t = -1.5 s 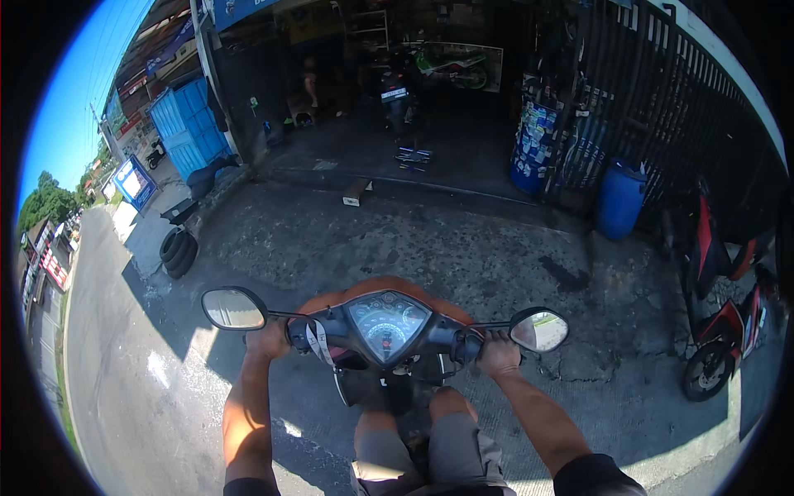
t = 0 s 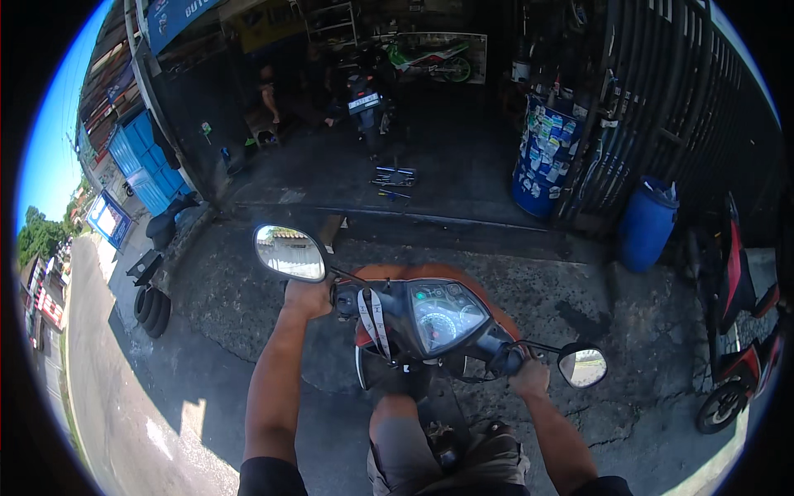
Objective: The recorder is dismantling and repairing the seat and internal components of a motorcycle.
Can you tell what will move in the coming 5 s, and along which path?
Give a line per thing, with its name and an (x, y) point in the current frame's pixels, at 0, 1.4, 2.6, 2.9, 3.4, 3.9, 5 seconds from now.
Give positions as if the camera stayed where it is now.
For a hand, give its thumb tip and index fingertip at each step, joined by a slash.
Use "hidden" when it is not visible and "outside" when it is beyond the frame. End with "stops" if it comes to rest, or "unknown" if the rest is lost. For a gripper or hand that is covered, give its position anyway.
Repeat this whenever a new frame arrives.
orange and black motorcycle: (422, 347) (443, 218) (448, 117) (454, 122) (448, 136) (453, 147) (465, 136)
torn black motorcycle seat: hidden hidden hidden hidden (472, 192) (491, 250) (474, 237)
left hand: (324, 296)/(332, 278) (370, 192)/(372, 179) (411, 107)/(411, 103) (415, 107)/(415, 103) (441, 92)/(444, 94) (444, 98)/(442, 98) (432, 97)/(437, 96)
right hand: (515, 372)/(525, 348) (528, 242)/(537, 231) (511, 122)/(515, 114) (520, 129)/(527, 121) (491, 180)/(510, 177) (468, 255)/(469, 282) (440, 242)/(443, 262)

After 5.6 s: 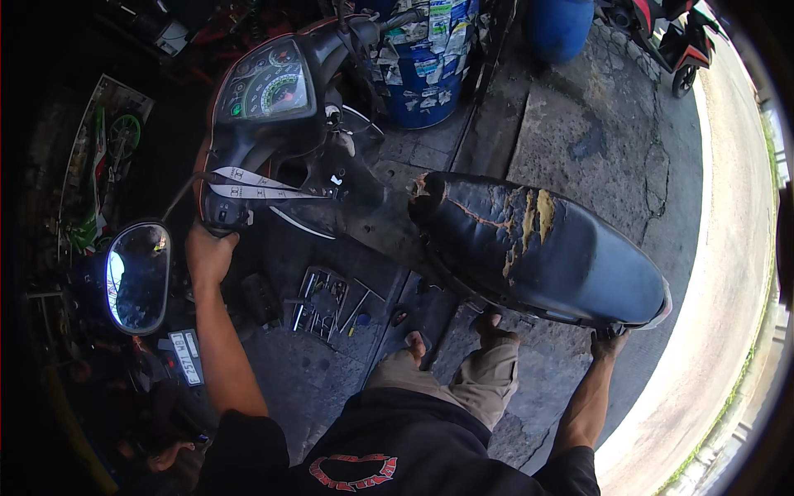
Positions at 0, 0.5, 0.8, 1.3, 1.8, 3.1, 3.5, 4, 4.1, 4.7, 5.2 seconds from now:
orange and black motorcycle: (385, 205) (380, 199) (378, 193) (379, 200) (356, 182) (380, 179) (381, 199) (372, 192) (380, 182) (372, 168) (395, 171)
torn black motorcycle seat: (540, 248) (538, 253) (541, 252) (544, 249) hidden hidden (515, 219) (513, 217) hidden hidden hidden
left hand: (233, 234)/(220, 216) (233, 234)/(221, 212) (234, 236)/(221, 215) (245, 241)/(228, 223) (244, 253)/(225, 232) (251, 309)/(237, 299) (213, 279)/(190, 273) (215, 278)/(189, 269) (216, 284)/(190, 276) (204, 292)/(162, 271) (219, 291)/(204, 273)
right hand: (631, 328)/(611, 321) (617, 322)/(605, 314) (618, 325)/(601, 316) (616, 311)/(594, 297) unknown

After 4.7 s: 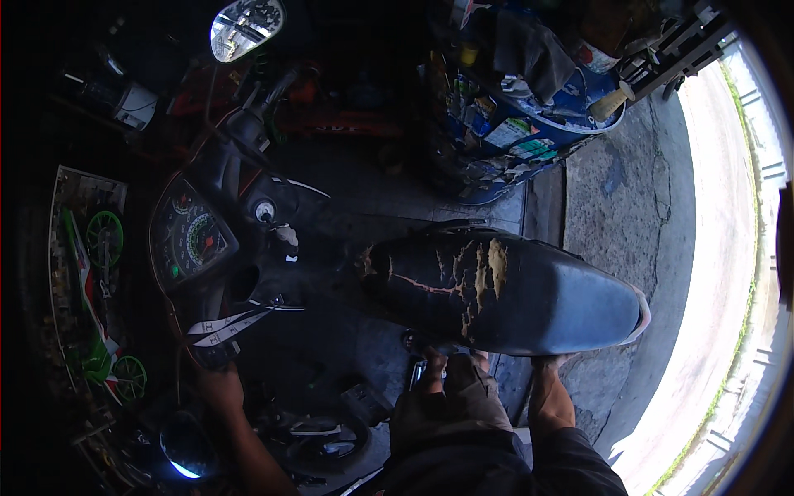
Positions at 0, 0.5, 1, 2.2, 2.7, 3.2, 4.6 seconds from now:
orange and black motorcycle: (341, 267) (353, 271) (413, 289) (397, 291) (431, 288) (414, 288) (576, 321)
torn black motorcycle seat: hidden hidden hidden (576, 304) (538, 298) (545, 299) (545, 366)
motorcycle key with pale fob: (282, 231) (282, 231) (282, 231) (351, 221) (371, 240) (371, 240) (515, 255)
left hand: (220, 364)/(190, 349) (227, 365)/(218, 353) (262, 381)/(245, 372) (291, 387)/(260, 390) (259, 372)/(234, 367) (273, 374)/(246, 375) (392, 275)/(379, 261)

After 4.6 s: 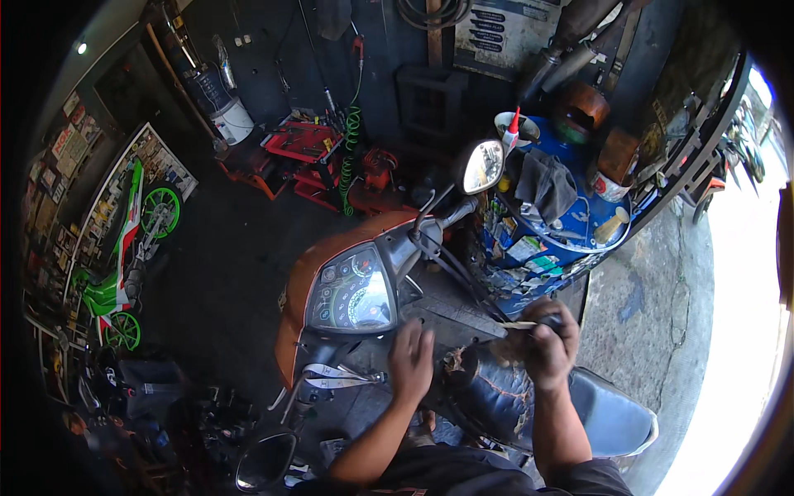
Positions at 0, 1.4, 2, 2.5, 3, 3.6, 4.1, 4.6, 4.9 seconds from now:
torn black motorcycle seat: (527, 403) (618, 433) (632, 464) (633, 481) (648, 460) (712, 442) hidden (738, 391) (743, 393)
motorcycle key with pale fob: (521, 325) (617, 475) (571, 455) (578, 436) hidden hidden (552, 437) (547, 432) (549, 417)
left hand: (432, 334)/(424, 323) (581, 358)/(568, 355) (626, 429)/(640, 421) (631, 436)/(643, 422) (623, 437)/(639, 428) (666, 434)/(679, 413) (708, 420)/(730, 391) (725, 398)/(736, 359) (713, 353)/(707, 319)
right hand: (540, 325)/(533, 321) (615, 487)/(617, 481) (575, 461)/(570, 455) (577, 441)/(576, 435) (576, 438)/(570, 438) (566, 448)/(566, 445) (552, 439)/(548, 440) (543, 431)/(548, 432) (548, 420)/(548, 420)

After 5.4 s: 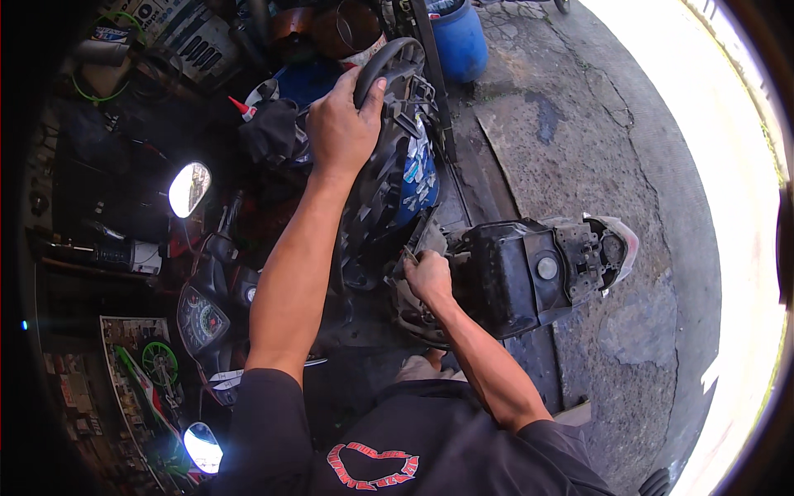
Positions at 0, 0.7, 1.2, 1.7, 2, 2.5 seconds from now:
torn black motorcycle seat: (366, 167) (361, 154) (377, 153) (422, 158) (430, 153) (424, 156)
motorcycle key with pale fob: (411, 255) (400, 238) (403, 249) (420, 265) (502, 347) (558, 359)
black under-seat storage box: (403, 260) (401, 250) (407, 245) stops
left hand: (383, 80)/(367, 69) (362, 60)/(345, 69) (391, 54)/(369, 60) (425, 133)/(412, 116) (421, 169)/(405, 142) (401, 201)/(371, 171)
right hand: (408, 260)/(420, 265) (385, 251)/(400, 238) (390, 261)/(407, 244) (408, 278)/(424, 258) (492, 349)/(502, 341) (551, 358)/(553, 356)

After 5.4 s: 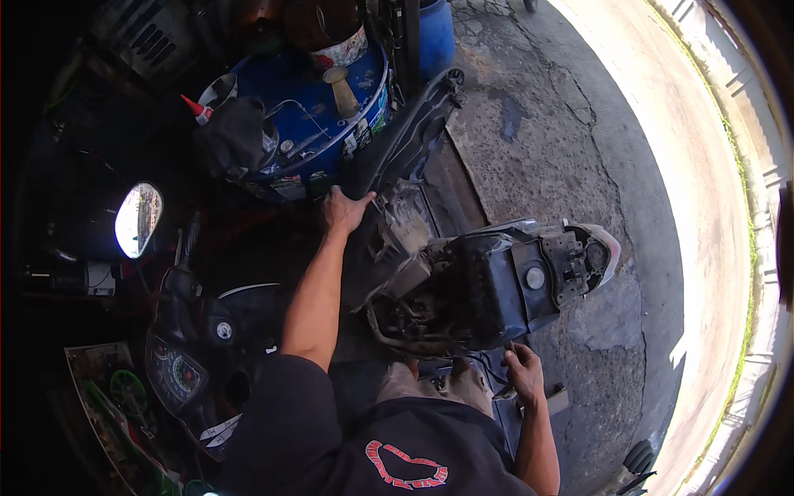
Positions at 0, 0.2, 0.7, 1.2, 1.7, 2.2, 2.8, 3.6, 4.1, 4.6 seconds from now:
torn black motorcycle seat: (397, 143) (400, 154) (380, 173) (379, 189) (368, 223) stops
motorcycle key with pale fob: (512, 347) (497, 340) (394, 256) (484, 305) (294, 360) (240, 326) (239, 332) (260, 331) hidden hidden
black under-seat storage box: (395, 242) (397, 260) (385, 274) (394, 283) stops
left hand: (371, 193)/(335, 190) (374, 226)/(336, 215) (356, 224)/(323, 232) (359, 239)/(334, 237) (334, 353)/(325, 352) (367, 432)/(361, 435) (360, 413)/(359, 415) (426, 415)/(429, 419) (483, 441)/(487, 443) (523, 444)/(526, 445)
right hand: (508, 351)/(506, 346) (489, 343)/(490, 336) (388, 269)/(398, 242) (482, 307)/(476, 305) (305, 361)/(302, 356) (247, 332)/(242, 325) (263, 350)/(250, 330) (530, 281)/(530, 258) (536, 272)/(527, 252) (537, 262)/(531, 239)

